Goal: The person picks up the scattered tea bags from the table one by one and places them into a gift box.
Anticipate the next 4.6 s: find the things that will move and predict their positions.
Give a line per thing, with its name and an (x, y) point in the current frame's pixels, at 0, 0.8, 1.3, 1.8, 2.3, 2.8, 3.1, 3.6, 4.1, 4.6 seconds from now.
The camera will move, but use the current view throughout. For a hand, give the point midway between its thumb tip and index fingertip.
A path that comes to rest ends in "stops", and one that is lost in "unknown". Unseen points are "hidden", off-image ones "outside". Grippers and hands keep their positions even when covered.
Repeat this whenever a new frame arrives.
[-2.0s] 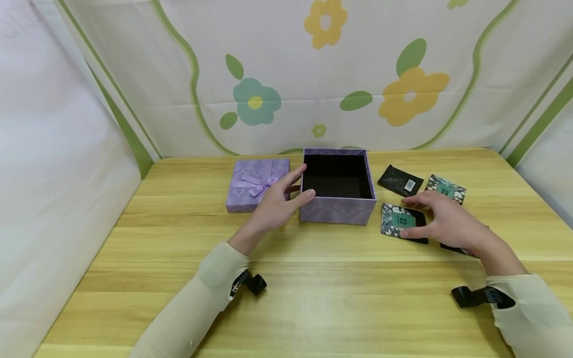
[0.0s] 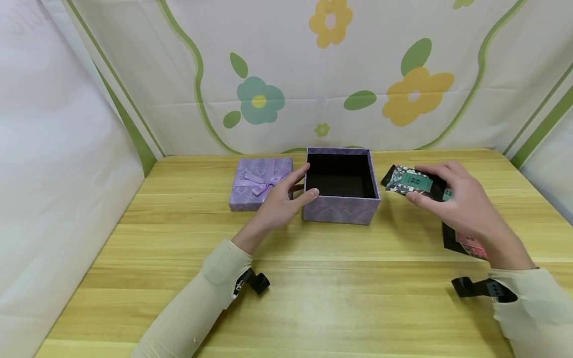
green floral tea bag: (416, 182) (384, 169) (361, 164) (345, 164) (342, 171) (340, 176) (337, 179) (336, 183) (334, 189) (334, 189)
right hand: (415, 181) (384, 170) (362, 165) (345, 164) (341, 170) (338, 176) (335, 178) (334, 181) (337, 169) (372, 160)

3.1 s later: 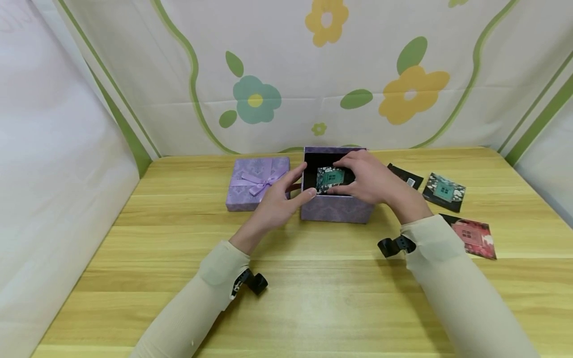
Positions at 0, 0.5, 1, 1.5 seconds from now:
right hand: (333, 177) (331, 180) (335, 169) (369, 159)

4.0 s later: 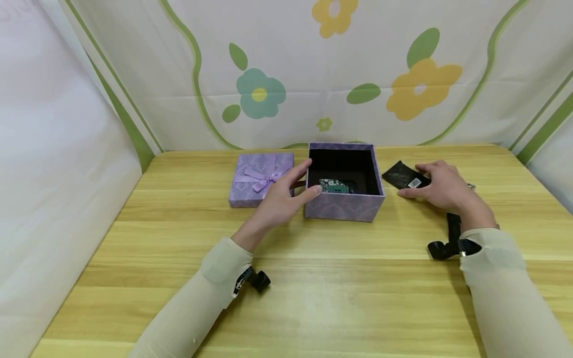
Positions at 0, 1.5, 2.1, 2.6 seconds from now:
black tea bag with barcode: (405, 178) (406, 153) (395, 148) (373, 153)
right hand: (410, 177) (410, 152) (398, 149) (378, 155)

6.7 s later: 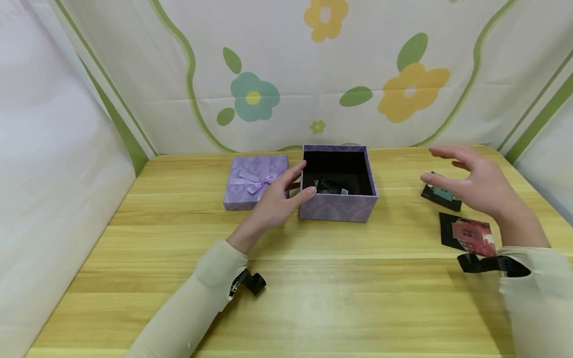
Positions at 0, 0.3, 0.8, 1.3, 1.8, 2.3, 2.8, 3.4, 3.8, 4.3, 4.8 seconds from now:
green floral tea bag: (441, 192) (441, 192) (441, 192) (444, 187) (441, 188) (438, 184) (426, 172) (413, 165) (396, 160) (374, 159) (351, 163)
right hand: (430, 162) (445, 164) (447, 182) (447, 188) (448, 189) (444, 184) (429, 173) (415, 166) (400, 161) (377, 161) (352, 165)

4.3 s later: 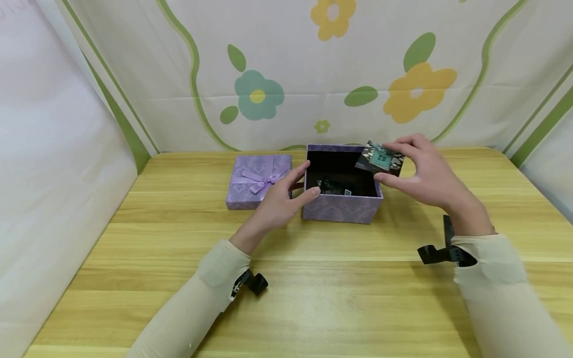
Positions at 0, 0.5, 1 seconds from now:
green floral tea bag: (380, 160) (356, 164) (341, 165)
right hand: (382, 162) (357, 166) (342, 167)

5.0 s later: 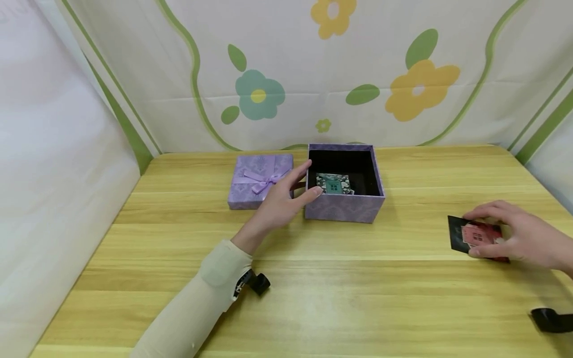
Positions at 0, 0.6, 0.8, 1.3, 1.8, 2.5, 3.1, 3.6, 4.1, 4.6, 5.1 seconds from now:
red and black tea bag: (477, 238) (478, 238) (478, 238) (478, 238) (478, 238) (478, 238) (477, 238) (459, 229) (450, 219) stops
right hand: (470, 236) (471, 238) (472, 239) (474, 239) (476, 240) (477, 239) (478, 240) (459, 230) (451, 221) (450, 223) (460, 227)

